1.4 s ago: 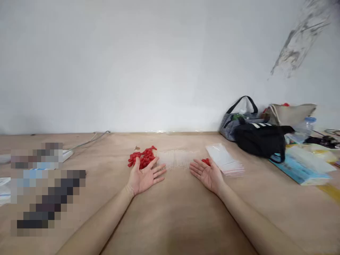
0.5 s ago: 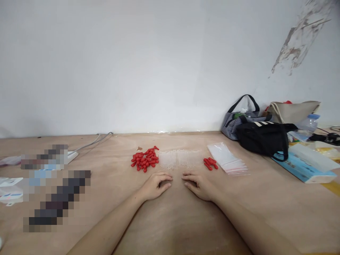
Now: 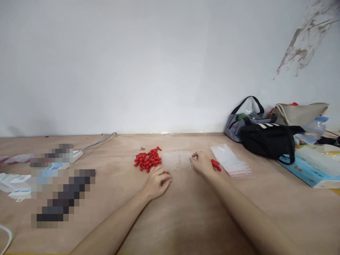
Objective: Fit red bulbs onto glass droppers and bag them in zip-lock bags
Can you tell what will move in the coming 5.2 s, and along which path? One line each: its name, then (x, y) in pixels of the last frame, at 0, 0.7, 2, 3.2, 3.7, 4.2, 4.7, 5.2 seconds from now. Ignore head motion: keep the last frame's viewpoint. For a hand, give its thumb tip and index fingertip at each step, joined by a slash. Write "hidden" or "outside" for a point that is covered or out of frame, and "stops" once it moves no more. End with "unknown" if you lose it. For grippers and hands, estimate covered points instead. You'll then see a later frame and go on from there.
red rubber bulb: hidden hidden (171, 172) (173, 179) (179, 161) (197, 153) stops
glass dropper tube: hidden hidden (181, 173) (183, 179) (186, 168) (199, 159) stops
left hand: (170, 178)/(172, 178) (152, 158)/(152, 156) (176, 173)/(176, 172) (179, 181)/(179, 183) (168, 171)/(169, 163) (163, 169)/(163, 166) (172, 162)/(169, 163) (177, 158)/(174, 159)
right hand: (192, 158)/(193, 158) (191, 157)/(193, 160) (185, 178)/(179, 175) (184, 179)/(184, 182) (190, 170)/(189, 173) (201, 159)/(202, 160) (212, 160)/(212, 161) (209, 164)/(210, 162)

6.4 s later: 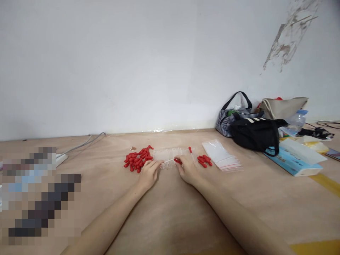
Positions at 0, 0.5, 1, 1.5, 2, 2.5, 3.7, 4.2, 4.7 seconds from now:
red rubber bulb: (178, 161) (178, 164) (178, 165) (179, 167) (179, 171) (179, 171) (179, 171) (191, 150) (192, 149)
glass dropper tube: (167, 162) (167, 165) (168, 166) (170, 167) (171, 171) (171, 172) (170, 172) (183, 163) (195, 158)
left hand: (159, 165)/(164, 162) (159, 168)/(164, 165) (159, 169)/(166, 165) (157, 169)/(168, 166) (162, 173)/(172, 170) (163, 174)/(172, 173) (166, 173)/(169, 173) (163, 167)/(166, 163) (165, 171)/(168, 169)
right hand: (177, 163)/(174, 160) (177, 166)/(174, 165) (175, 167)/(174, 167) (176, 168)/(175, 169) (176, 172)/(175, 174) (174, 174)/(173, 175) (177, 175)/(173, 174) (187, 148)/(188, 146) (193, 147)/(195, 143)

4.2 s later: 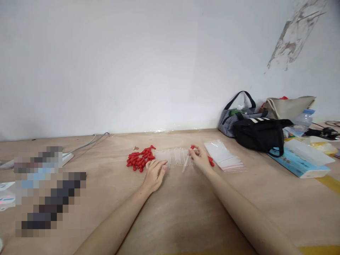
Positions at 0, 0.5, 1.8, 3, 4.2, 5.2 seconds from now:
glass dropper tube: (186, 163) (197, 158) stops
red rubber bulb: hidden hidden (208, 152) (182, 166) (183, 174) (182, 174)
glass dropper tube: hidden hidden hidden (173, 167) (174, 174) (175, 174)
right hand: (189, 148)/(191, 146) (195, 147)/(198, 143) (206, 156)/(207, 156) (183, 167)/(178, 165) (182, 175)/(179, 176) (180, 177)/(178, 177)

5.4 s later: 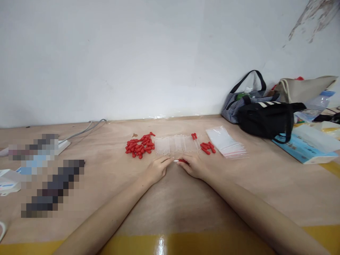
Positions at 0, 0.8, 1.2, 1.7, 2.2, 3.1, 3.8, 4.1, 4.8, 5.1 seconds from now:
red rubber bulb: (182, 161) (198, 131) (194, 133) stops
glass dropper tube: (175, 161) (199, 142) stops
red rubber bulb: hidden hidden hidden (208, 141) (209, 137) (181, 154) (180, 157) (181, 159) (181, 162) (181, 162)
glass dropper tube: hidden hidden hidden hidden hidden (171, 155) (172, 158) (173, 159) stops
left hand: (166, 163)/(175, 159) (167, 157)/(167, 153) (164, 154)/(163, 152) (171, 141)/(165, 141) (170, 142)/(166, 140) (164, 158)/(168, 156) (167, 161)/(171, 157) (167, 161)/(172, 158) (168, 163)/(174, 161) (169, 162)/(175, 161)
right hand: (179, 162)/(177, 162) (196, 134)/(196, 131) (203, 141)/(205, 143) (205, 144)/(206, 145) (206, 140)/(207, 141) (181, 157)/(178, 155) (179, 160)/(175, 158) (179, 161)/(176, 161) stops

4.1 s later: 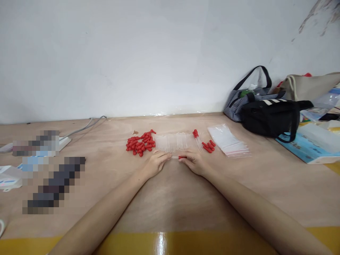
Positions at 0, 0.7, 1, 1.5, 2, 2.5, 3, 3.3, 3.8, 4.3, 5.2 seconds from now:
red rubber bulb: (182, 157) (183, 160) (182, 160) (199, 131) (194, 132) (199, 134) stops
glass dropper tube: (174, 157) (174, 159) (175, 160) (198, 145) (197, 143) (201, 142) stops
red rubber bulb: hidden hidden hidden hidden hidden (214, 138) (210, 140) (208, 133) (181, 152) (181, 154) (180, 159)
left hand: (167, 159)/(173, 156) (169, 161)/(174, 159) (169, 160)/(176, 159) (168, 157)/(171, 149) (166, 157)/(168, 150) (165, 146)/(162, 145) (169, 142)/(163, 141) (169, 141)/(165, 141) (168, 155)/(170, 153) (167, 156)/(171, 155) (168, 159)/(175, 158)
right hand: (180, 159)/(177, 159) (180, 161)/(178, 161) (179, 161)/(177, 161) (195, 130)/(195, 127) (191, 132)/(192, 128) (209, 141)/(213, 141) (211, 139)/(214, 140) (203, 133)/(205, 135) (179, 154)/(176, 152) (179, 157)/(177, 155) (179, 161)/(176, 160)

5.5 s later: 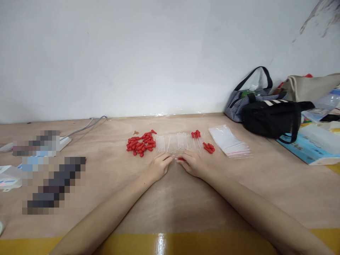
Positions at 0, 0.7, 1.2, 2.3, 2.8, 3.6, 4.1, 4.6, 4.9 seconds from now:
red rubber bulb: (181, 159) (201, 127) (199, 130) (200, 133) stops
glass dropper tube: (175, 159) (198, 141) (199, 142) (203, 141) stops
red rubber bulb: hidden hidden hidden (212, 138) (206, 136) (183, 154) (182, 154) (182, 156) (183, 158)
glass dropper tube: hidden hidden hidden hidden (172, 143) (173, 153) (175, 154) (175, 156) (177, 158)
left hand: (170, 160)/(177, 159) (166, 152)/(166, 148) (166, 155)/(166, 152) (172, 141)/(167, 143) (171, 142)/(171, 143) (167, 154)/(171, 153) (166, 156)/(174, 154) (167, 158)/(175, 156) (170, 159)/(177, 157)
right hand: (178, 161)/(176, 160) (197, 126)/(198, 124) (196, 126)/(198, 128) (210, 140)/(209, 141) (201, 138)/(199, 136) (181, 156)/(177, 154) (181, 156)/(177, 156) (181, 158)/(178, 160) (181, 160)/(179, 161)

